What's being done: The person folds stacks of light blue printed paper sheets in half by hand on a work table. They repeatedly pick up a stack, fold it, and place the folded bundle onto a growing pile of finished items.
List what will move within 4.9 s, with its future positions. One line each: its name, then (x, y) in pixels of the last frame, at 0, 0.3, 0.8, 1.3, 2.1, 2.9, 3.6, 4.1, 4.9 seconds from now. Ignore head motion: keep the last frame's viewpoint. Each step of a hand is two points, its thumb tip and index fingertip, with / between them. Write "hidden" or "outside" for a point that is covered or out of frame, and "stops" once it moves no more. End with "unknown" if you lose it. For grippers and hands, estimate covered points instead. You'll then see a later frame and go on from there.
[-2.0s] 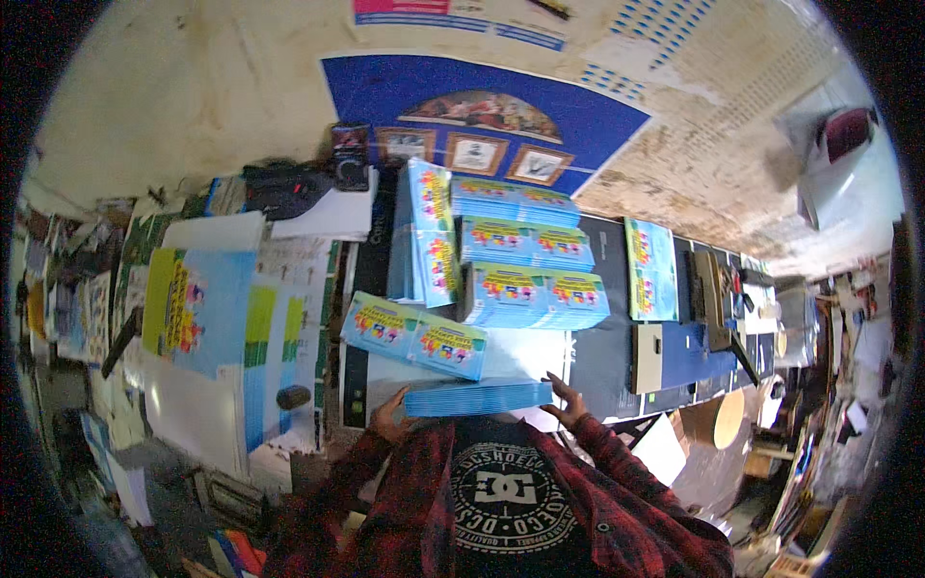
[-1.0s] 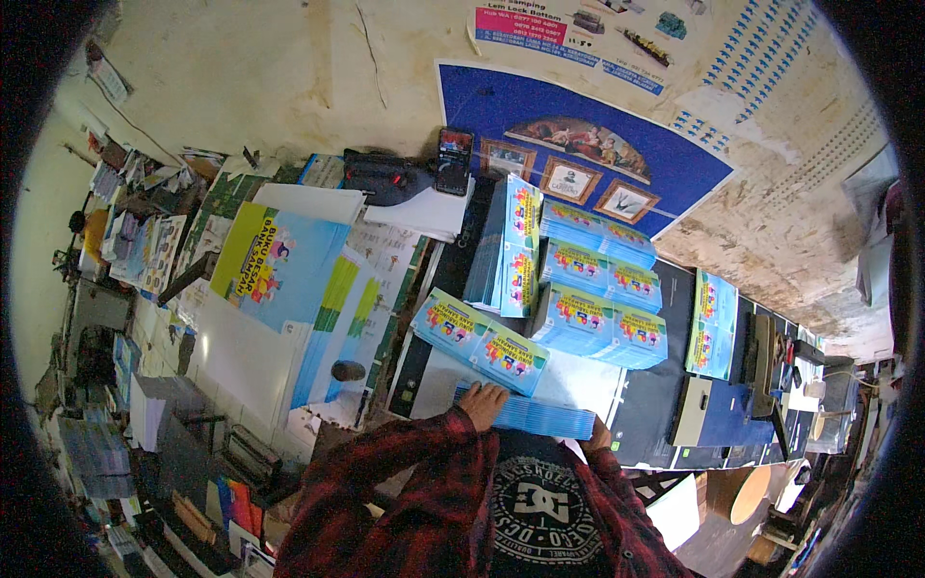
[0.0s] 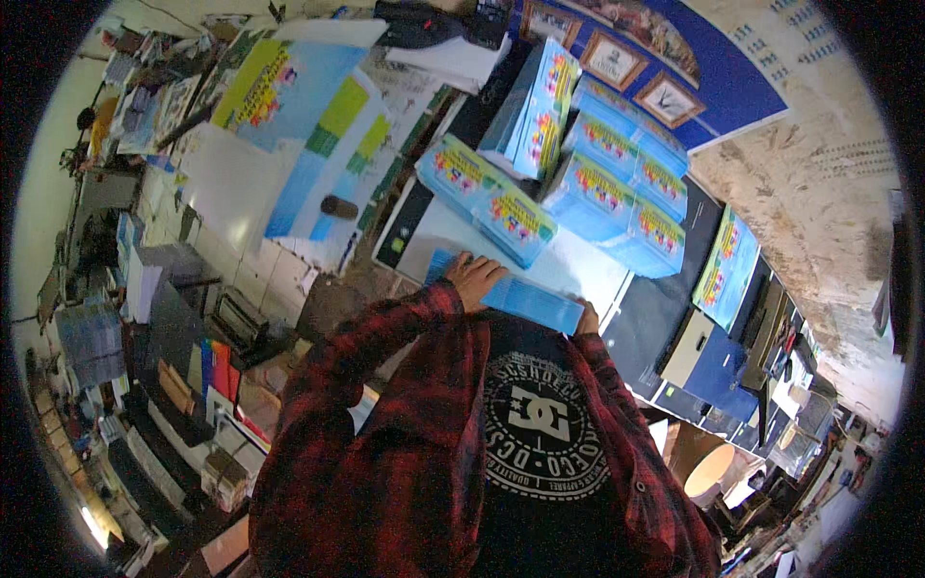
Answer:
folded bundle of light blue printed sheets: (509, 293) (507, 296) (502, 298) (506, 303) (508, 305) (480, 322) (467, 210) (488, 194) (491, 192)
left hand: (487, 299)/(502, 271) (494, 303)/(503, 284) (486, 308)/(491, 279) (453, 305)/(461, 282) (465, 299)/(473, 278) (452, 322)/(471, 300) (460, 204)/(452, 208) (470, 182)/(481, 191) (365, 290)/(367, 294)
right hand: (572, 308)/(567, 300) (556, 329)/(572, 288) (554, 320)/(561, 294) (568, 321)/(573, 298) (573, 324)/(575, 304) (567, 347)/(562, 318) (583, 325)/(602, 305) (604, 330)/(622, 322) (717, 294)/(708, 310)

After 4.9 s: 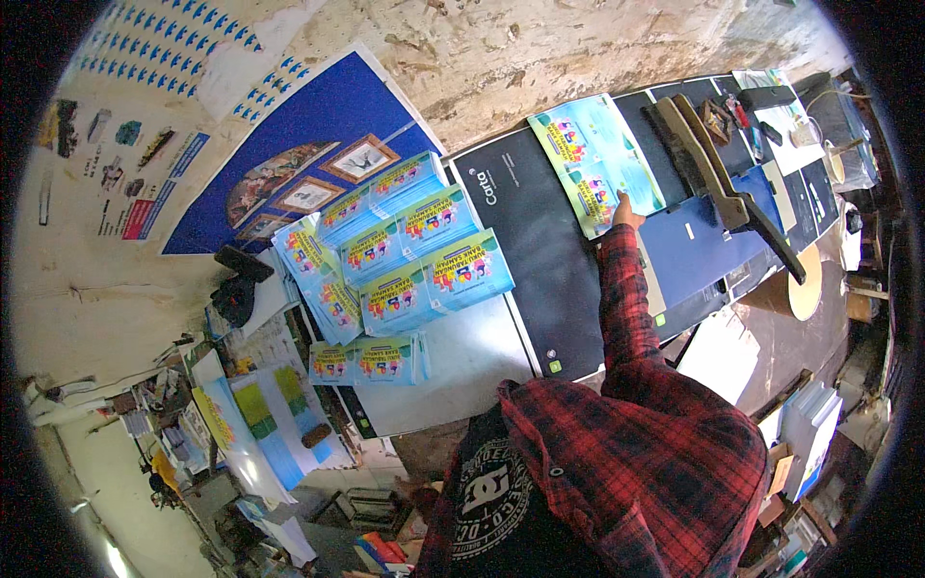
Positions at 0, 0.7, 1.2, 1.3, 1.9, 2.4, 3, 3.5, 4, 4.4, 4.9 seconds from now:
stack of light blue printed sheets with white backs: (596, 162) (600, 157) (601, 148) (601, 148) (634, 253) (533, 405) (495, 391) (495, 392) (503, 382) (491, 363) (450, 380)
left hand: (378, 457)/(389, 453) (424, 440)/(419, 441) (456, 451)/(445, 451) (454, 450)/(442, 450) (454, 370)/(472, 348) (525, 402)/(522, 384) (468, 422)/(446, 405) (475, 419)/(451, 413) (477, 412)/(458, 405) (483, 409)/(460, 401) (476, 401)/(465, 399)
right hand: (620, 186)/(635, 199) (630, 180)/(624, 195) (637, 164)/(624, 168) (633, 162)/(624, 169) (640, 321)/(649, 303) (574, 424)/(582, 396) (538, 386)/(537, 362) (536, 383)/(539, 361) (535, 379)/(538, 353) (529, 371)/(540, 340) (503, 418)/(482, 398)

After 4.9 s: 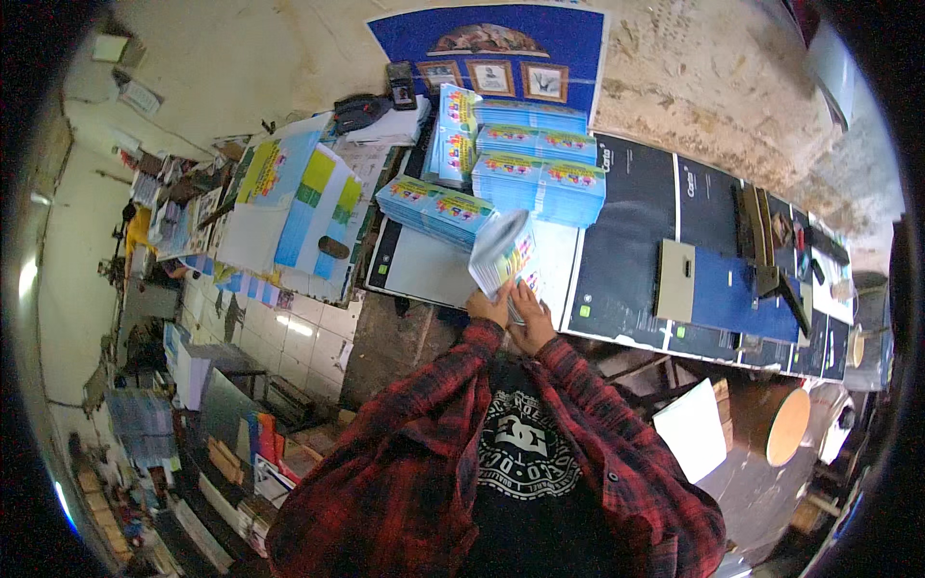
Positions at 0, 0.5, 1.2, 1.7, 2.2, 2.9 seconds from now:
stack of light blue printed sheets with white backs: (503, 254) (548, 289) (547, 289) (548, 283) (562, 295) (556, 292)
left hand: (513, 284)/(498, 285) (540, 294)/(548, 299) (537, 291)/(536, 260) (533, 294)/(530, 262) (412, 217)/(414, 213) (407, 188)/(409, 183)
right hand: (516, 325)/(517, 288) (544, 283)/(559, 261) (557, 301)/(584, 275) (565, 295)/(589, 269) (562, 301)/(578, 279) (525, 324)/(573, 273)

